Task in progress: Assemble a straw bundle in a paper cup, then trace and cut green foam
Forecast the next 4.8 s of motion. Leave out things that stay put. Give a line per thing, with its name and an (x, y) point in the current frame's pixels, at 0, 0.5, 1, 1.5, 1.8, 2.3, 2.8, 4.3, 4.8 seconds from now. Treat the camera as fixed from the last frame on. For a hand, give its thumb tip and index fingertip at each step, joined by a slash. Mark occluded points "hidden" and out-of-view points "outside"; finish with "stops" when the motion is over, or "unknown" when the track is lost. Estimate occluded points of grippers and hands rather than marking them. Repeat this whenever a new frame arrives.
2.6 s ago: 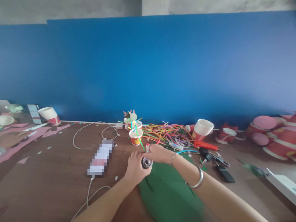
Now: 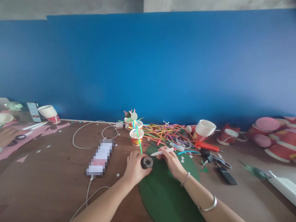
white marker with red end: (162, 152) (162, 153) (162, 153) (162, 159) (159, 163) (157, 162) (149, 156) (154, 160) (161, 152)
black tape roll with grey core: (147, 162) (149, 168) stops
left hand: (149, 170)/(147, 158) (150, 175)/(148, 165) (151, 177)/(147, 166) (150, 177)/(147, 166) (150, 177)/(147, 167) (150, 177)/(147, 167) (151, 178)/(147, 163) (152, 179)/(146, 166) (151, 177)/(147, 166)
right hand: (161, 147)/(160, 153) (162, 149)/(159, 154) (161, 149)/(159, 154) (157, 157)/(158, 161) (154, 162)/(156, 167) (151, 161)/(154, 167) (146, 161)/(153, 167) (149, 160)/(152, 165) (159, 149)/(155, 152)

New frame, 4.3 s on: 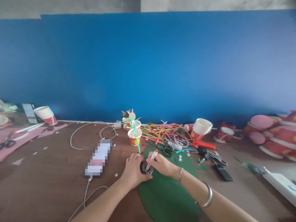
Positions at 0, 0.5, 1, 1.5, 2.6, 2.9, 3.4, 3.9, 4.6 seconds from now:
white marker with red end: (152, 159) (160, 151) (164, 152) (164, 159) (162, 162) (162, 161) stops
black tape roll with grey core: (146, 168) (147, 168) (137, 159) stops
left hand: (150, 178)/(145, 165) (150, 177)/(146, 165) (136, 161)/(139, 153) stops
right hand: (147, 160)/(150, 164) (157, 148)/(153, 151) (158, 147)/(157, 153) (156, 157)/(161, 161) (155, 160)/(160, 163) (155, 159)/(160, 163) (154, 159)/(159, 162) (154, 158)/(159, 162) (155, 156)/(159, 161)

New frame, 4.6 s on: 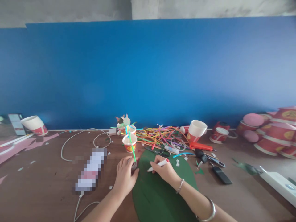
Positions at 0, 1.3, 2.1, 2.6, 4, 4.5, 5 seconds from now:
right hand: (152, 162)/(156, 167) (152, 161)/(157, 166) (153, 162)/(157, 166) (155, 164)/(157, 167) (157, 165)/(160, 167) (157, 166)/(160, 167) (156, 164)/(159, 166)

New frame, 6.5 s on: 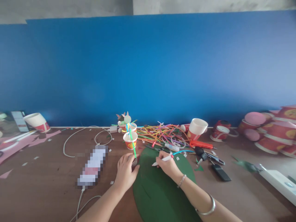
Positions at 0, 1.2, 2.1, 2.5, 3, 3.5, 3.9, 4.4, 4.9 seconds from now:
white marker with red end: (163, 160) (163, 162) (160, 166) (160, 165) (159, 163) (160, 163) (160, 164) (161, 164) (163, 162)
right hand: (158, 159)/(160, 162) (157, 161)/(160, 164) (153, 165)/(157, 167) (153, 164)/(157, 167) (153, 161)/(157, 165) (154, 162)/(158, 165) (155, 164)/(158, 165) (155, 163)/(159, 165) (157, 162)/(161, 164)

